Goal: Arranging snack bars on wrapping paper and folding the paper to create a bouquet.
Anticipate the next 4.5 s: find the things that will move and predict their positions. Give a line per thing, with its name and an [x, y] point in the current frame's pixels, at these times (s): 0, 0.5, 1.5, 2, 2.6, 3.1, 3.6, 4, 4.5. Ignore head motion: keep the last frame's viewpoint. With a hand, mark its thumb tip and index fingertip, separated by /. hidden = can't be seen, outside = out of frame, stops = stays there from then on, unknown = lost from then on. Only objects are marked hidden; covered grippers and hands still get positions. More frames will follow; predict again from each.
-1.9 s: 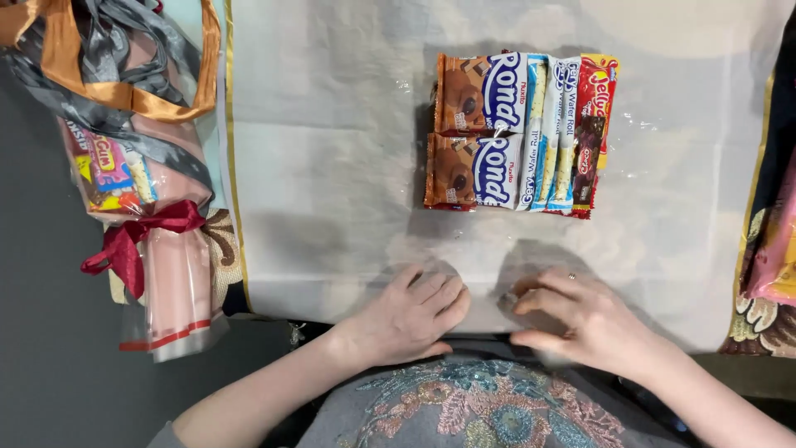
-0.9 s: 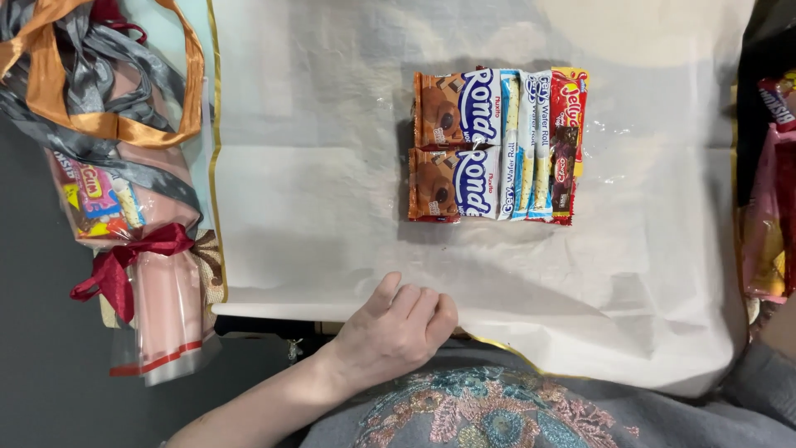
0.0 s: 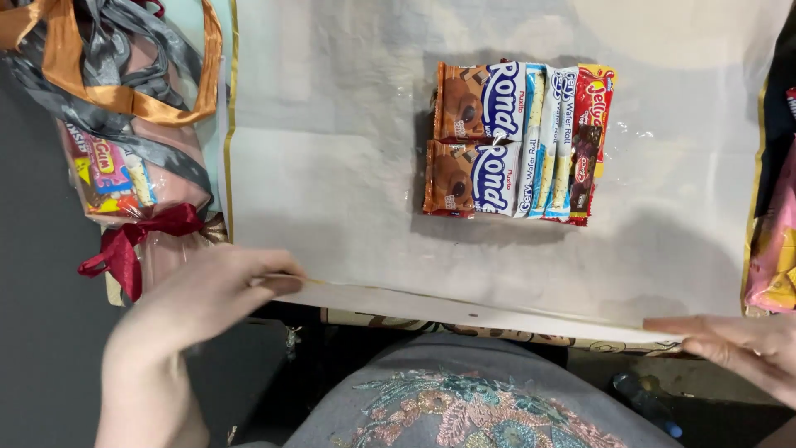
pale pink wrapping paper with gold border: [495, 168] [492, 155] [496, 156] [497, 159] [498, 161] [499, 159] [496, 158] [495, 152] [499, 143]
left hand: [288, 286]/[295, 291] [341, 213]/[338, 203] [389, 260]/[382, 197] [429, 273]/[428, 226] [427, 275]/[425, 220] [434, 301]/[411, 212] [377, 288]/[393, 223] [378, 235]/[356, 231] [407, 230]/[401, 221]
right hand: [692, 352]/[648, 321] [660, 250]/[660, 243] [666, 236]/[703, 244] [529, 310]/[537, 265] [540, 304]/[539, 242] [544, 314]/[565, 233] [576, 292]/[586, 261] [586, 245]/[608, 228] [571, 245]/[578, 241]

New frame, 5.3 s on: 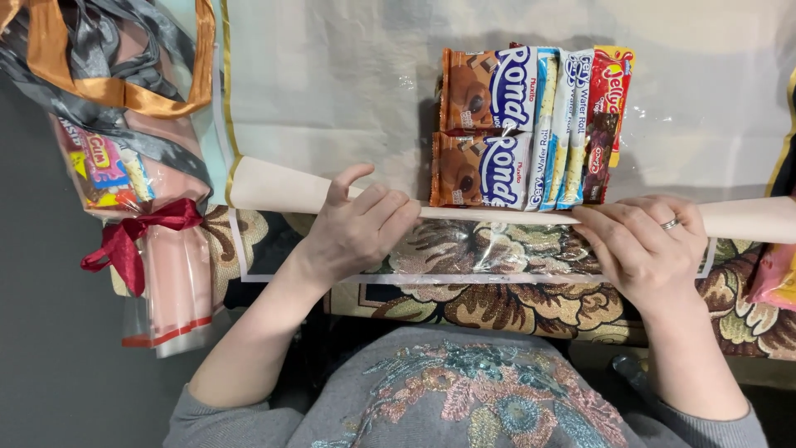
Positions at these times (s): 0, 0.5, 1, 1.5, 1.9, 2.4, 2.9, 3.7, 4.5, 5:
pale pink wrapping paper with gold border: [506, 122] [507, 121] [504, 118] [511, 112] [516, 93] [519, 91] [514, 95] [510, 94] [515, 83] [520, 77]
left hand: [420, 205]/[412, 211] [423, 191]/[411, 203] [313, 185]/[299, 190] [497, 193]/[493, 204] [498, 179]/[501, 200] [506, 180]/[510, 192] [509, 197]/[495, 200] [432, 204]/[423, 183] [517, 186]/[529, 197] [529, 189]/[534, 200]
right hand: [575, 217]/[579, 210] [553, 226]/[564, 193] [553, 208]/[556, 194] [555, 209]/[557, 193] [593, 212]/[602, 199] [589, 218]/[615, 199] [572, 208]/[581, 198] [577, 208]/[578, 203] [728, 157]/[723, 137] unknown

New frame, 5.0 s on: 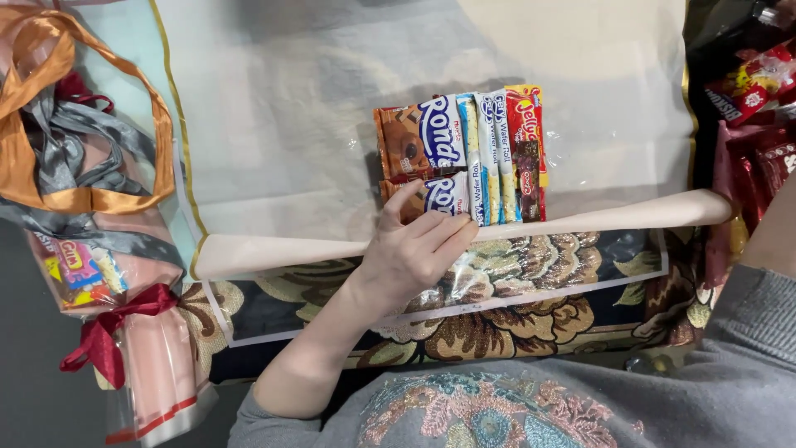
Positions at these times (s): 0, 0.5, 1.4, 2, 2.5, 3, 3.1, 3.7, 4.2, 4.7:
pale pink wrapping paper with gold border: [435, 128] [437, 126] [436, 131] [433, 141] [429, 140] [431, 142] stops
piece of clear tape: hidden hidden [662, 122] [512, 242] [525, 238] [510, 225] [512, 219] [496, 229] hidden hidden
left hand: [466, 221]/[473, 229] [464, 220]/[472, 227] [459, 216]/[474, 224] [455, 213]/[464, 220] [460, 214]/[463, 222] [458, 224]/[446, 240] [455, 225]/[446, 245] [437, 237]/[418, 252] [433, 224]/[426, 246] [426, 217]/[444, 227]

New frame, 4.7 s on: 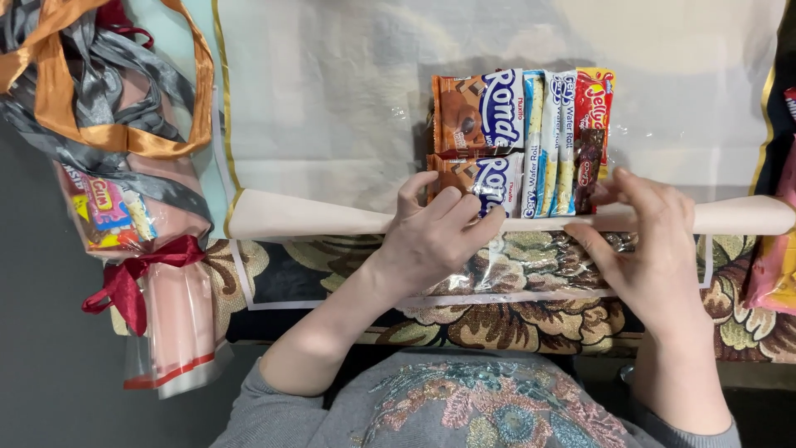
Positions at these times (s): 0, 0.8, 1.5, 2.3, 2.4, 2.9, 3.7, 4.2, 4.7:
piece of clear tape: hidden [528, 234] [571, 221] [554, 216] [543, 222] [553, 219] [532, 225] [537, 227] hidden
left hand: [476, 200]/[496, 213] [503, 210]/[523, 209] [482, 202]/[520, 211] [485, 203]/[527, 201] [487, 204]/[528, 202] [490, 203]/[523, 199] [494, 200]/[525, 191] [486, 203]/[525, 199] [559, 206]/[554, 210]
right hand: [572, 231]/[623, 176] [564, 248]/[564, 223] [577, 233]/[583, 217] [556, 224]/[561, 211] [549, 228]/[552, 216] [553, 219]/[559, 218] [523, 237]/[533, 202] [539, 238]/[557, 212] [603, 231]/[613, 213]

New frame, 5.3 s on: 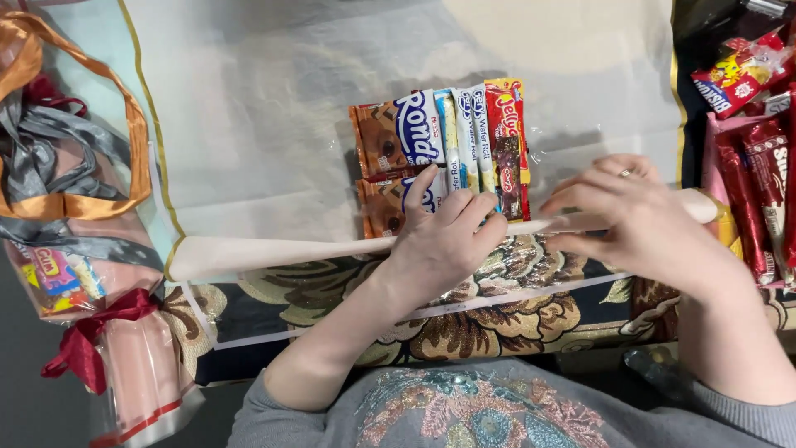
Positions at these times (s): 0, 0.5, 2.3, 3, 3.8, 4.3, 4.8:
left hand: [489, 210]/[485, 228] [489, 207]/[485, 227] [496, 210]/[486, 231] [495, 205]/[488, 227] [497, 208]/[498, 217] [509, 213]/[509, 210] [502, 215]/[510, 210]
right hand: [558, 252]/[551, 214] [544, 239]/[538, 223] [773, 26]/[769, 39] [738, 37]/[762, 45] [564, 227]/[568, 217] [548, 216]/[550, 206] [554, 220]/[546, 209]

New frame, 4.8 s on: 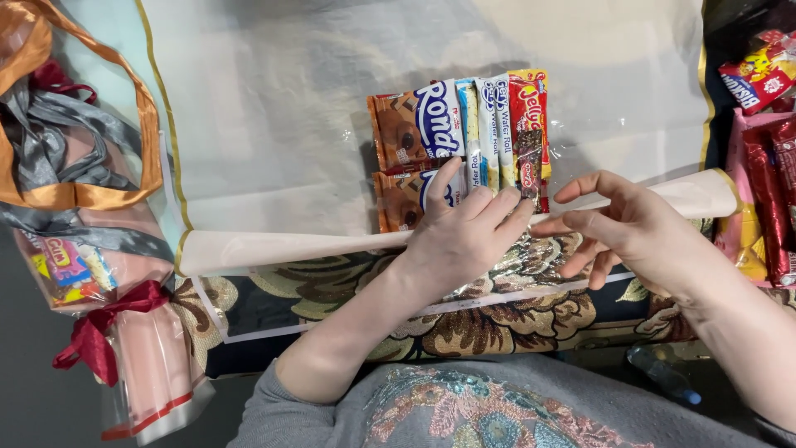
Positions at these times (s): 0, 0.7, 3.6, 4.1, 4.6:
left hand: [516, 209]/[524, 205] [513, 208]/[523, 204] [391, 241]/[389, 226] [394, 239]/[391, 224] [387, 242]/[386, 228]
right hand: [568, 215]/[560, 204] [540, 233]/[556, 216] unknown

